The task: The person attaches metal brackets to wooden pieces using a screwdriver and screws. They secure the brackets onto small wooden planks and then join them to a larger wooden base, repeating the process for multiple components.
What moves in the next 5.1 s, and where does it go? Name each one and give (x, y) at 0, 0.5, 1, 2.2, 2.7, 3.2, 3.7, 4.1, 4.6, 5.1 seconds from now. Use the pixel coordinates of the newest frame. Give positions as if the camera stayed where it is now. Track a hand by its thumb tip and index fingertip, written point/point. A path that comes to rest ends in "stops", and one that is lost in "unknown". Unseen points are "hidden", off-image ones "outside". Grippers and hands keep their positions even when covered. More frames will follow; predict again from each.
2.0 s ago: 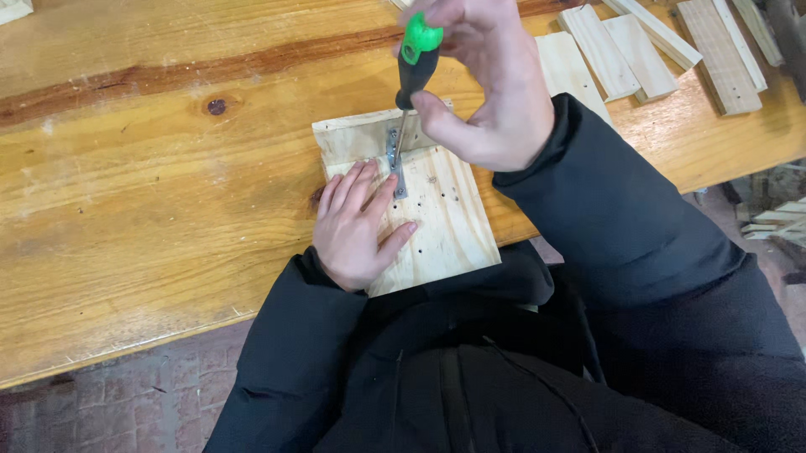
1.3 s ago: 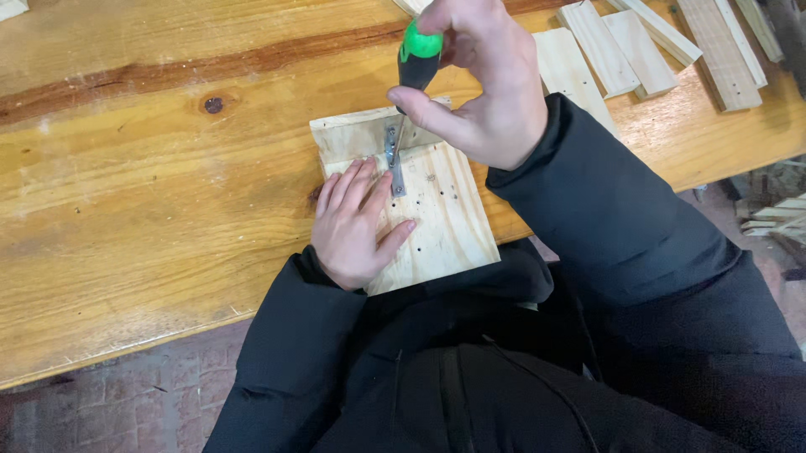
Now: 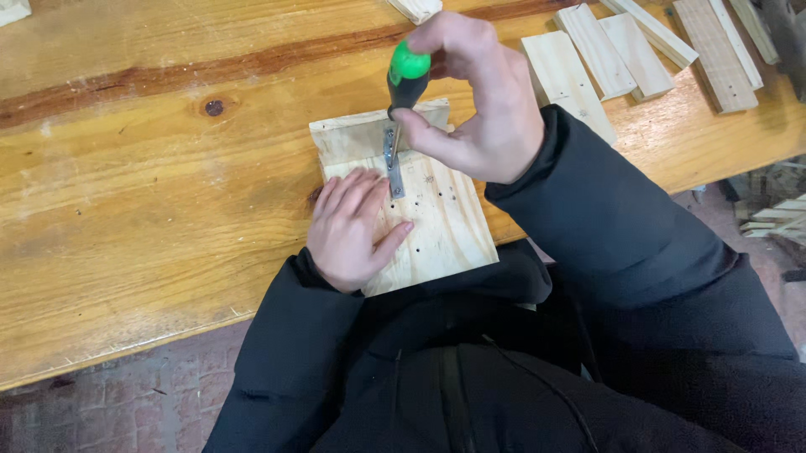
green and black screwdriver: (399, 109) (574, 94) (535, 163) (502, 162) (490, 153) stops
wooden base with bracketed upright side: (405, 200) (403, 197) (399, 182) (383, 137) (376, 115) stops
small drilled wooden plank: (567, 78) (567, 78) (567, 78) (567, 78) (567, 78) (585, 88) (521, 129) (432, 212) (412, 219) (421, 210)
left hand: (410, 223)/(386, 180) (438, 279)/(421, 221) (435, 260)/(416, 210) (420, 217)/(394, 178) (408, 195)/(383, 155) (416, 192)/(385, 158) (419, 207)/(384, 155) (384, 255)/(371, 203) (379, 252)/(362, 210) (400, 241)/(387, 212)
right hand: (393, 105)/(416, 48) (563, 100)/(685, 62) (506, 189)/(526, 189) (481, 186)/(489, 183) (561, 141)/(590, 129) (555, 139)/(615, 100) (522, 181)/(570, 111) (463, 246)/(460, 169) (447, 240)/(438, 193) (489, 131)/(491, 120)

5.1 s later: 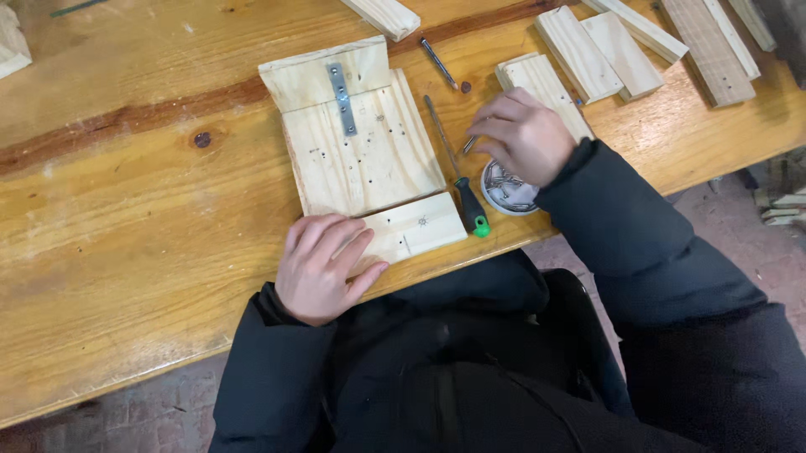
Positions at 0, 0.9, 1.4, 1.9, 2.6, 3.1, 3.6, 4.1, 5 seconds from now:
small drilled wooden plank: (395, 235) (395, 234) (391, 244) (368, 205) (383, 240) (397, 238) stops
metal L-bracket: hidden hidden (474, 198) (457, 191) (403, 222) (407, 229) stops
left hand: (386, 262)/(372, 234) (372, 261)/(352, 231) (387, 284)/(361, 224) (379, 249)/(328, 207) (397, 262)/(348, 206) (397, 252)/(385, 228) (376, 250)/(375, 238) stops
right hand: (472, 145)/(474, 133) (485, 129)/(477, 131) (465, 148)/(464, 143) (457, 141)/(455, 124) (402, 201)/(400, 176) (408, 228)/(406, 196) (414, 229)/(406, 209) (419, 230)/(408, 211) (498, 186)/(496, 185)

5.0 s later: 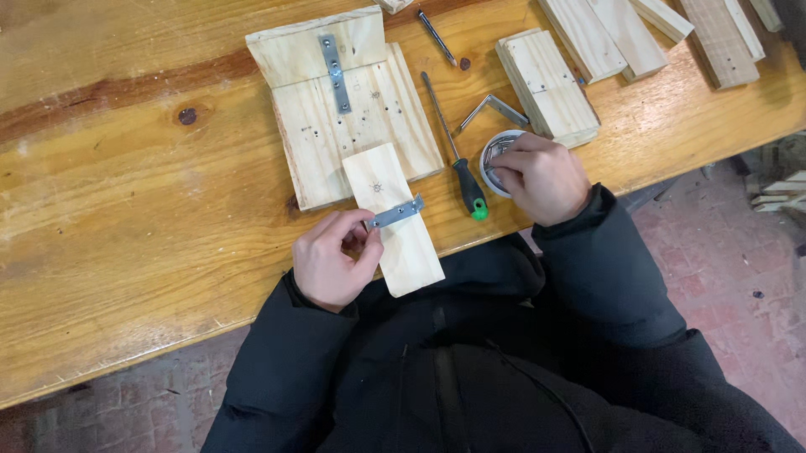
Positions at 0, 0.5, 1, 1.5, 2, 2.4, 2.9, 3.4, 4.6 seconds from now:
small metal screw: hidden hidden hidden hidden hidden (489, 157) (427, 204) (400, 211) (400, 212)
right hand: (497, 168)/(495, 167) (505, 166)/(503, 164) (502, 174)/(499, 166) (502, 164)/(506, 162) (499, 168)/(494, 165) (493, 157)/(488, 150) (436, 198)/(440, 165) (408, 210)/(381, 165) (406, 213)/(385, 184)

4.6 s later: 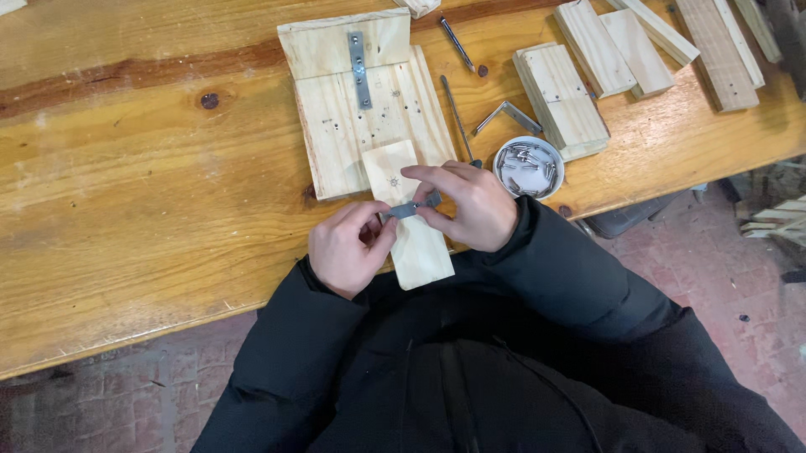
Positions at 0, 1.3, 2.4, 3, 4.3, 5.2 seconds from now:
green and black screwdriver: (474, 161) (474, 161) (557, 135) (492, 160) (481, 162) (474, 164)
left hand: (392, 218)/(388, 213) (392, 219)/(388, 213) (414, 229)/(409, 211) stops
right hand: (421, 208)/(404, 176) (459, 198)/(471, 156) (627, 150)/(755, 86) (511, 154)/(592, 94) (478, 154)/(574, 107) (475, 168)/(559, 112)

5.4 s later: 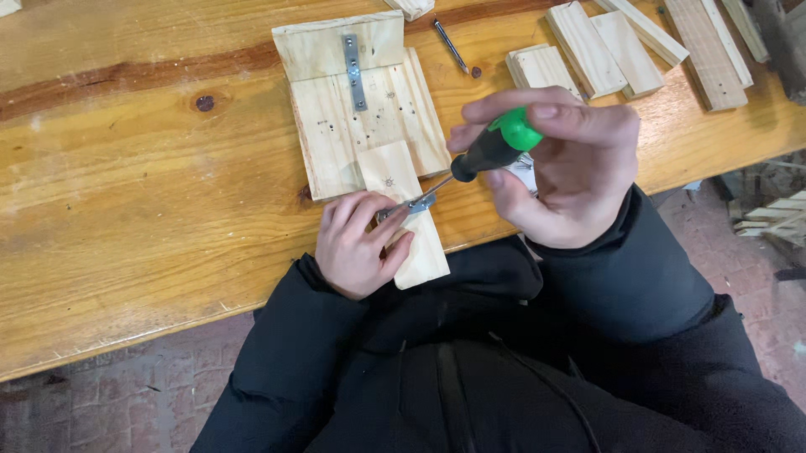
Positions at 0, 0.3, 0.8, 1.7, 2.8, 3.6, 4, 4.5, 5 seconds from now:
green and black screwdriver: (463, 167) (466, 167) (467, 174) (468, 169) (464, 178) (486, 154) (468, 167) (472, 160) (472, 160)
left hand: (407, 228)/(406, 213) (407, 228)/(406, 213) (407, 228)/(406, 212) (408, 230)/(407, 212) (402, 223)/(396, 204) (400, 231)/(381, 200) stops
right hand: (491, 170)/(543, 123) (478, 170)/(546, 125) (493, 176)/(551, 140) (497, 177)/(558, 126) (469, 182)/(516, 141) (484, 171)/(511, 177) (473, 205)/(488, 198) (525, 161)/(518, 161) (517, 163)/(517, 163)

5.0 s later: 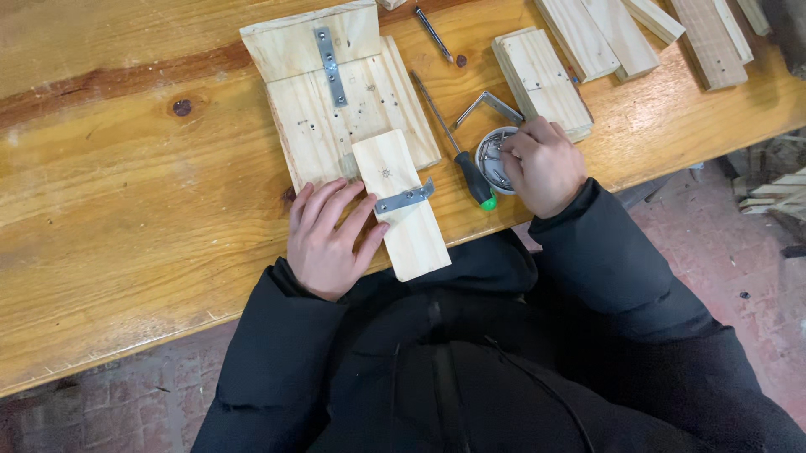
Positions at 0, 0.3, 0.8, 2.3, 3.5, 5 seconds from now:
small metal screw: hidden hidden (480, 156) hidden (384, 205) (384, 205)
left hand: (387, 223)/(372, 199) (388, 224)/(372, 199) (386, 222)/(373, 201) (388, 224)/(377, 206) (390, 226)/(388, 213) (387, 220)/(382, 212)
right hand: (508, 152)/(508, 151) (514, 148)/(516, 151) (487, 152)/(483, 155) (373, 202)/(388, 201) (458, 192)/(473, 169) (505, 151)/(573, 73)

